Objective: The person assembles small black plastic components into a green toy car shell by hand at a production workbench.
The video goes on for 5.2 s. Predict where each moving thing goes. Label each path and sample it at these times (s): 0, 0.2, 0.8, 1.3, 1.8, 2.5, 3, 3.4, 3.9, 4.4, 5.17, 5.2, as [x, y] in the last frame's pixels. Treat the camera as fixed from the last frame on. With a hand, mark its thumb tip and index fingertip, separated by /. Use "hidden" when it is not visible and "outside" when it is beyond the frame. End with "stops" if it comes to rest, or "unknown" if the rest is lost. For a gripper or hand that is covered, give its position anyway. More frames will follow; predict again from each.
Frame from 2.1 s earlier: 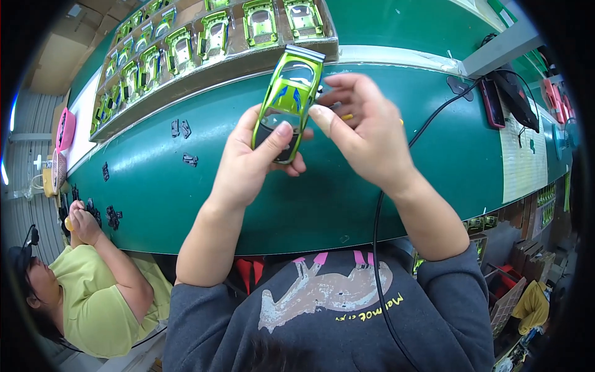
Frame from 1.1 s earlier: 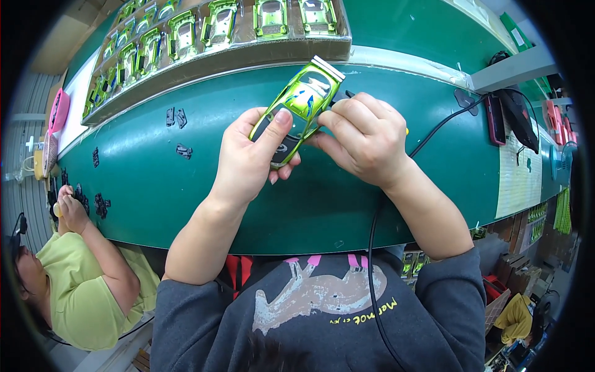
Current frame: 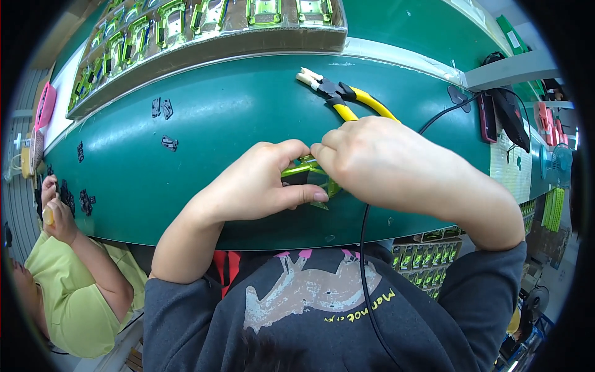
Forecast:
green toy car shell: [307, 175] [305, 183] [317, 202] [295, 173] [95, 73] [256, 71] [308, 161] [315, 173] [313, 177] [312, 184] [312, 179] [313, 179]
small black plastic panel: [168, 109] [168, 109] [168, 109] [168, 109] [210, 98] [320, 87] [340, 109] [317, 131] [318, 131] [320, 138] [316, 130] [317, 129]
left hand: [319, 201]/[310, 171] [322, 213]/[311, 185] [309, 214]/[312, 187] [271, 128]/[277, 131] [62, 125]/[90, 101] [181, 79]/[208, 71] [265, 119]/[284, 112] [273, 125]/[293, 126] [270, 122]/[294, 132] [272, 121]/[295, 138] [281, 126]/[295, 139] [280, 125]/[296, 137]
right hand: [351, 176]/[340, 163] [344, 190]/[338, 173] [337, 177]/[325, 161] [318, 116]/[300, 105] [164, 114]/[181, 102] [335, 80]/[330, 81] [350, 114]/[351, 101] [328, 138]/[337, 128] [318, 133]/[333, 119] [313, 148]/[321, 132] [315, 139]/[318, 128] [314, 137]/[318, 128]

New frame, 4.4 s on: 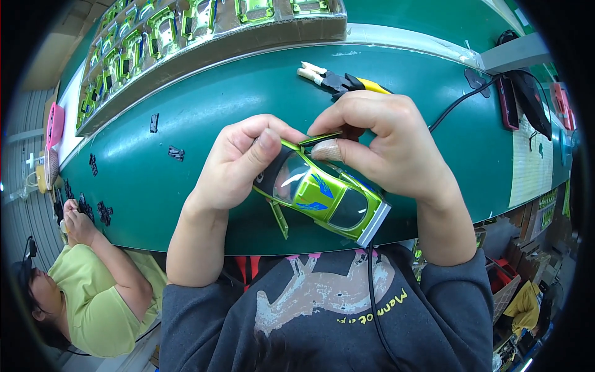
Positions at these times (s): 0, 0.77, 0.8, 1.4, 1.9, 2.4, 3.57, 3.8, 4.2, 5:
green toy car shell: [316, 191] [318, 183] [318, 183] [318, 178] [326, 185] [324, 182] [265, 110] stops
small black plastic panel: [321, 140] [316, 131] [317, 130] [316, 124] [322, 128] [312, 131] [283, 147] [284, 149] [282, 144] [284, 150]
left hand: [264, 128]/[298, 139] [278, 130]/[298, 140] [277, 129]/[298, 138] [295, 132]/[294, 120] [294, 134]/[297, 124] [266, 153]/[291, 123] [237, 145]/[285, 125] [243, 140]/[289, 130] [235, 138]/[280, 128] [241, 142]/[285, 130]
right hand: [316, 151]/[323, 132] [318, 140]/[321, 128] [318, 138]/[321, 127] [321, 127]/[317, 117] [331, 129]/[329, 119] [329, 123]/[326, 112] [307, 143]/[296, 133] [308, 146]/[299, 136] [302, 142]/[298, 136] [305, 146]/[300, 137]

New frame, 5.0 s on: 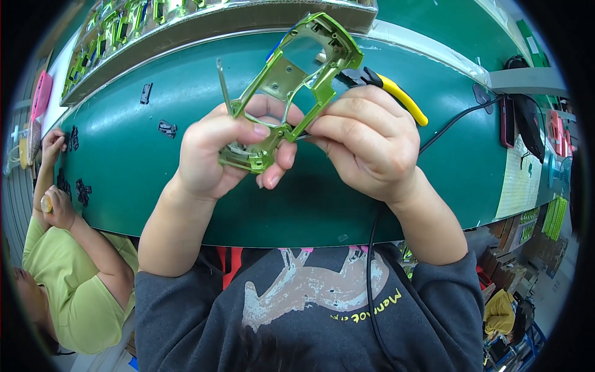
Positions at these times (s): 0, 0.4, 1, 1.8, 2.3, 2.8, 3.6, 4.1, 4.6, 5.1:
green toy car shell: [284, 93] [328, 186] [327, 194] [86, 92] [70, 106] [73, 100] [49, 82] hidden [56, 79] [274, 59]
small black plastic panel: [303, 137] [331, 133] [317, 146] hidden hidden hidden hidden hidden hidden [210, 32]
small black plastic panel: [167, 128] [167, 128] [167, 128] [163, 128] [161, 128] [159, 115] hidden hidden hidden [161, 92]
small black plastic panel: hidden hidden hidden hidden hidden hidden hidden [98, 178] [134, 155] [282, 99]
left hand: [252, 123]/[297, 116] [294, 166]/[313, 101] [300, 170]/[331, 103] [74, 91]/[55, 88] [62, 104]/[46, 100] [65, 99]/[52, 92] [66, 105]/[44, 109] [44, 137]/[19, 146] [62, 112]/[42, 108] [232, 74]/[216, 45]
right hand: [318, 135]/[318, 125] [352, 138]/[343, 114] [326, 153]/[328, 140] [162, 149]/[158, 125] [178, 128]/[183, 110] [181, 99]/[177, 96] [158, 129]/[145, 106] [98, 188]/[97, 171] [136, 113]/[138, 105] [297, 104]/[288, 90]

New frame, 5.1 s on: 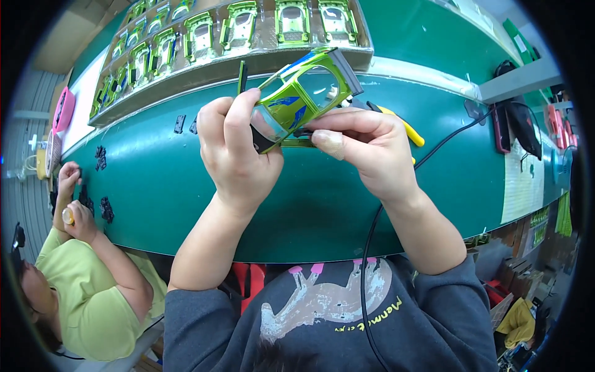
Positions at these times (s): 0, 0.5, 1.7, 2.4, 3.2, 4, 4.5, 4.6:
green toy car shell: [296, 100] [291, 107] [296, 97] [290, 110] [298, 117] [294, 100] [299, 103] [300, 101]
small black plastic panel: [244, 76] [244, 84] [246, 77] [244, 88] [252, 93] [256, 88] [252, 77] [255, 74]
small black plastic panel: [304, 133] [298, 147] [322, 142] [301, 151] [300, 163] [320, 144] [315, 151] [314, 150]
left hand: [261, 112]/[252, 89] [257, 134]/[256, 93] [291, 144]/[298, 130] [276, 144]/[262, 95] [277, 141]/[268, 103] [291, 147]/[306, 129] [292, 149]/[295, 140] [294, 150]/[297, 139]
right hand: [316, 137]/[308, 126] [301, 159]/[298, 142] [321, 147]/[327, 134] [313, 159]/[318, 148] [311, 166]/[320, 164] [321, 149]/[327, 136] [317, 159]/[329, 150] [317, 157]/[328, 147]

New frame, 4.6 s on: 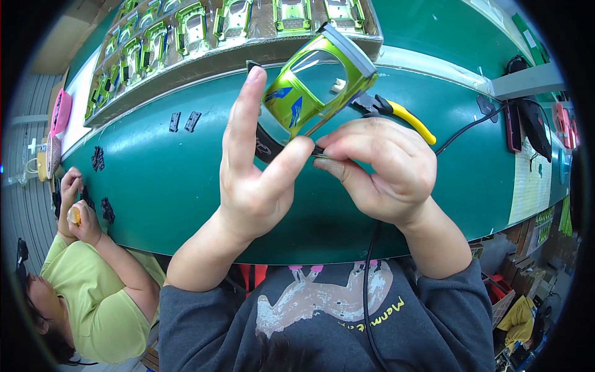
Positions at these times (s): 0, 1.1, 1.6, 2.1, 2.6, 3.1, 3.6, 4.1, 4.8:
green toy car shell: [302, 96] [305, 94] [288, 111] [291, 109] [309, 142] [312, 153] [311, 164] [214, 39] outside
small black plastic panel: [252, 66] [269, 87] [238, 95] [244, 94] hidden hidden hidden hidden hidden
small black plastic panel: [318, 151] hidden [309, 154] [305, 153] [314, 173] hidden hidden hidden hidden
left hand: [297, 149]/[299, 138] [295, 146]/[308, 118] [278, 147]/[231, 84] [282, 146]/[239, 83] [282, 156]/[275, 98] [295, 163]/[295, 129] [296, 175]/[297, 138] [198, 55]/[201, 46] outside/[167, 1]
right hand: [321, 158]/[334, 148] [316, 160]/[324, 130] [314, 164]/[321, 148] [315, 162]/[327, 155] [322, 172]/[296, 92] [321, 178]/[303, 124] [324, 178]/[311, 138] [331, 137]/[365, 50] [323, 135]/[333, 88]

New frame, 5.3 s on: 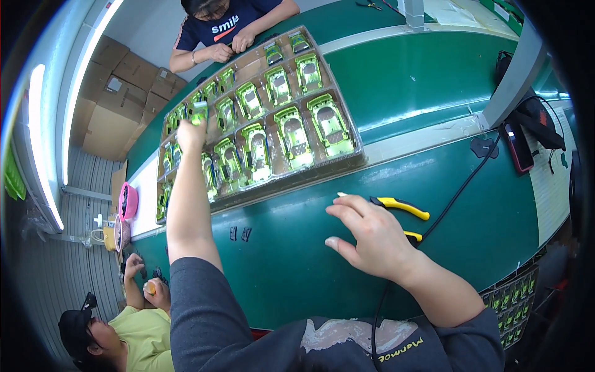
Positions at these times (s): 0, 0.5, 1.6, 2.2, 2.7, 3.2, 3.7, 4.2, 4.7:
green toy car shell: [198, 113] [320, 253] [315, 250] [283, 226] [191, 215] [292, 247] [334, 281] [331, 288] [335, 295]
small black plastic panel: [246, 233] [246, 233] [246, 233] [248, 232] [250, 231] [278, 242] [323, 258] [324, 260] [325, 264]
left hand: [202, 120]/[187, 123] [314, 267]/[303, 237] [308, 253]/[311, 232] [263, 238]/[253, 221] [200, 229]/[182, 225] [274, 245]/[244, 218] [322, 267]/[313, 236] [324, 277]/[319, 256] [321, 283]/[325, 272]
right hand: [331, 241]/[332, 211] [316, 243]/[325, 223] [335, 255]/[326, 248] [307, 271]/[298, 256] [261, 224]/[249, 218] [322, 211]/[312, 203] [340, 254]/[339, 248] [335, 254]/[338, 243] [338, 262]/[335, 255]

